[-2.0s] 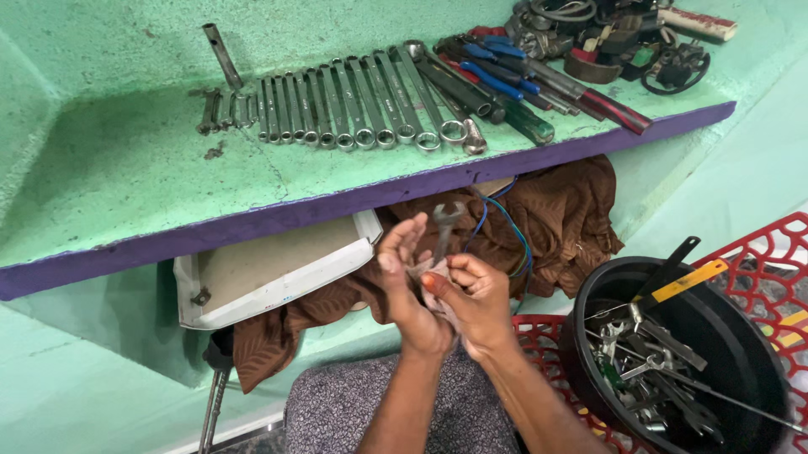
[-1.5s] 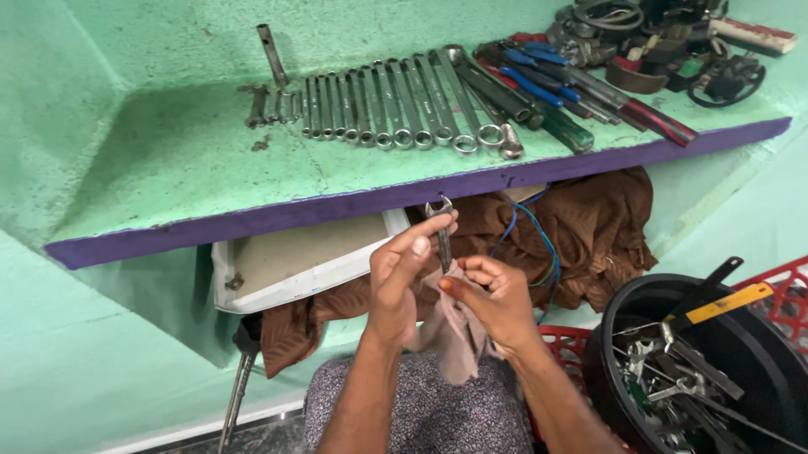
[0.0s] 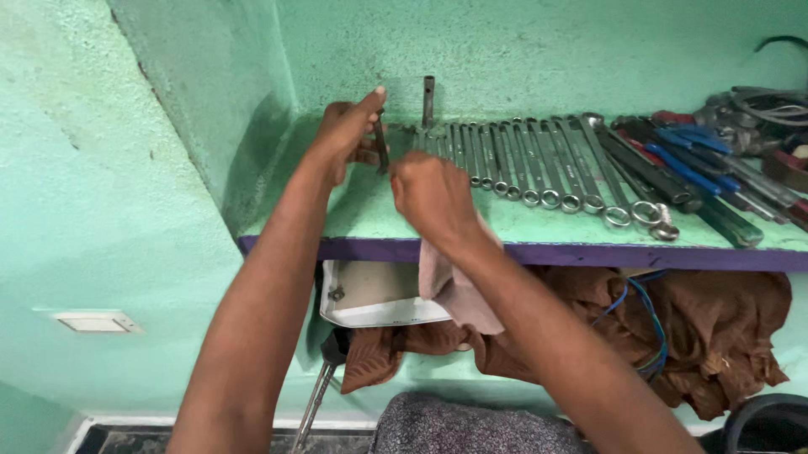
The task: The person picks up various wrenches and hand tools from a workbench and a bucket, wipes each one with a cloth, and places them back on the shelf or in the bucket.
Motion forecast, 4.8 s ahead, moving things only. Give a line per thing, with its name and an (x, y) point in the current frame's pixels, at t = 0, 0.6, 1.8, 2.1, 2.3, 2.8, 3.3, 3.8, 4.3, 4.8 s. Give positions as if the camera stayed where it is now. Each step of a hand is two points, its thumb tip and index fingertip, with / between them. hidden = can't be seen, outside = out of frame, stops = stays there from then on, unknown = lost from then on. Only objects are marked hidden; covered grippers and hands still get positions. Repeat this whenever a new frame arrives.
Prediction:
pink cloth: (457, 282) (439, 267) (437, 276) (432, 259) (446, 252) (338, 242) (309, 223) (366, 213) hidden hidden
left hand: (379, 90)/(376, 117) (392, 105)/(377, 136) (399, 137)/(368, 155) (397, 117)/(390, 123) (415, 253)/(423, 237) (365, 203)/(355, 195) (340, 174)/(306, 154) (509, 260)/(502, 228) outside outside
right hand: (401, 176)/(398, 179) (387, 161)/(385, 162) (423, 218)/(431, 214) (460, 233)/(455, 202) (474, 225)/(483, 188) (468, 311)/(484, 290) (533, 392)/(539, 372) (607, 449)/(605, 436) outside outside

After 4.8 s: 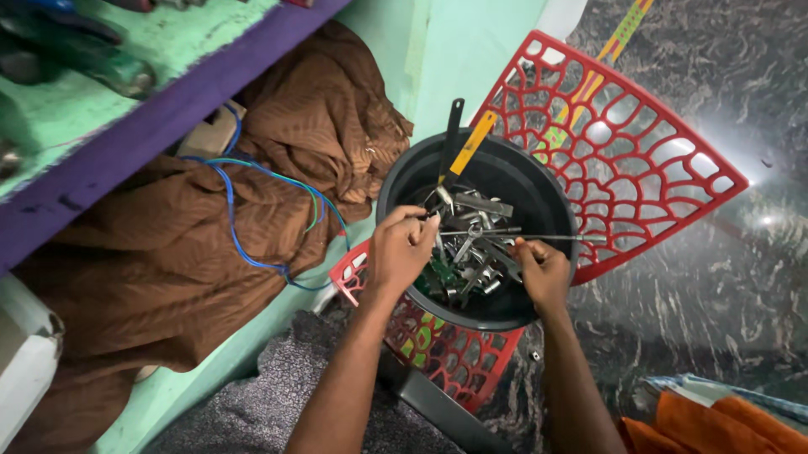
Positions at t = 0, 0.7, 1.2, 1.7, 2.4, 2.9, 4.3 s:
silver open-ended wrench: hidden (469, 273) (469, 273) (469, 273) (469, 273) (469, 273) outside
left hand: (436, 222)/(417, 246) (420, 221)/(406, 239) (419, 220)/(404, 239) (421, 220)/(403, 241) (418, 224)/(404, 242) (423, 241)/(406, 255) unknown
right hand: (519, 243)/(514, 248) (501, 279)/(507, 265) (514, 264)/(521, 248) (521, 234)/(523, 225) (495, 271)/(498, 261) (502, 269)/(507, 255) unknown

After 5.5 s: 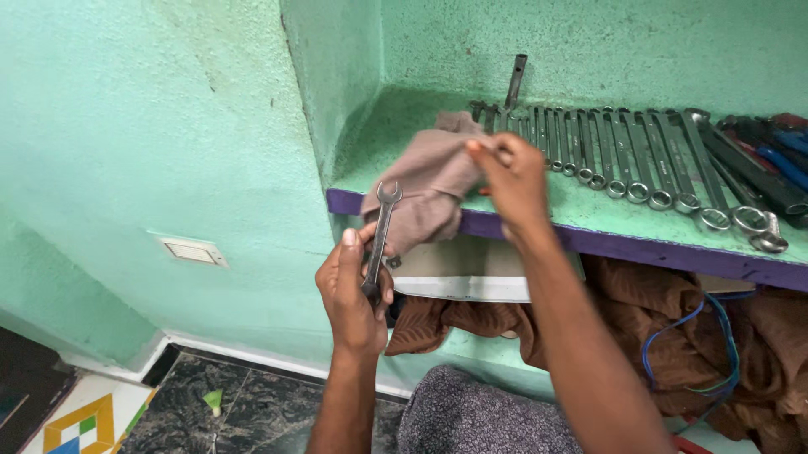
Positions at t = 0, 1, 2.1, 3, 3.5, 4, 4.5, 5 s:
pink cloth: (423, 187) (506, 276) (499, 309) (495, 343) (522, 315) (509, 347) (442, 178) (358, 181)
silver open-ended wrench: (379, 240) (477, 262) (495, 255) (506, 241) (479, 222) (449, 203) (369, 183) (412, 131)
left hand: (345, 236)/(382, 223) (470, 266)/(485, 256) (486, 252)/(483, 253) (505, 247)/(529, 222) (474, 225)/(489, 185) (440, 201)/(455, 164) (378, 167)/(403, 149) (417, 102)/(410, 116)
right hand: (473, 151)/(473, 157) (515, 235)/(517, 217) (514, 254)/(516, 235) (487, 284)/(481, 268) (563, 259)/(544, 257) (513, 282)/(513, 264) (450, 99)/(456, 79) (448, 103)/(445, 92)

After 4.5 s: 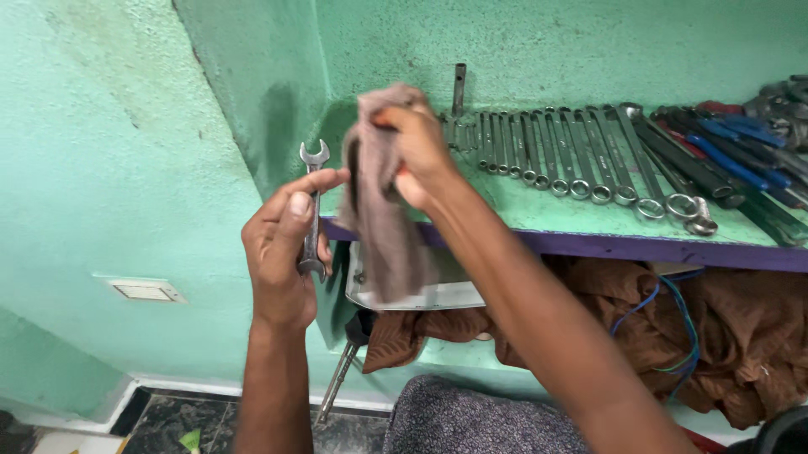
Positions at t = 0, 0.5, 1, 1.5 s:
pink cloth: (385, 195) (306, 205) stops
silver open-ended wrench: (312, 208) (350, 148) (423, 97) hidden
left hand: (299, 199)/(329, 175) (343, 125)/(341, 138) (424, 88)/(411, 113) (427, 94)/(418, 126)
right hand: (382, 116)/(387, 96) (382, 120)/(379, 109) (429, 80)/(441, 69) (431, 92)/(435, 92)

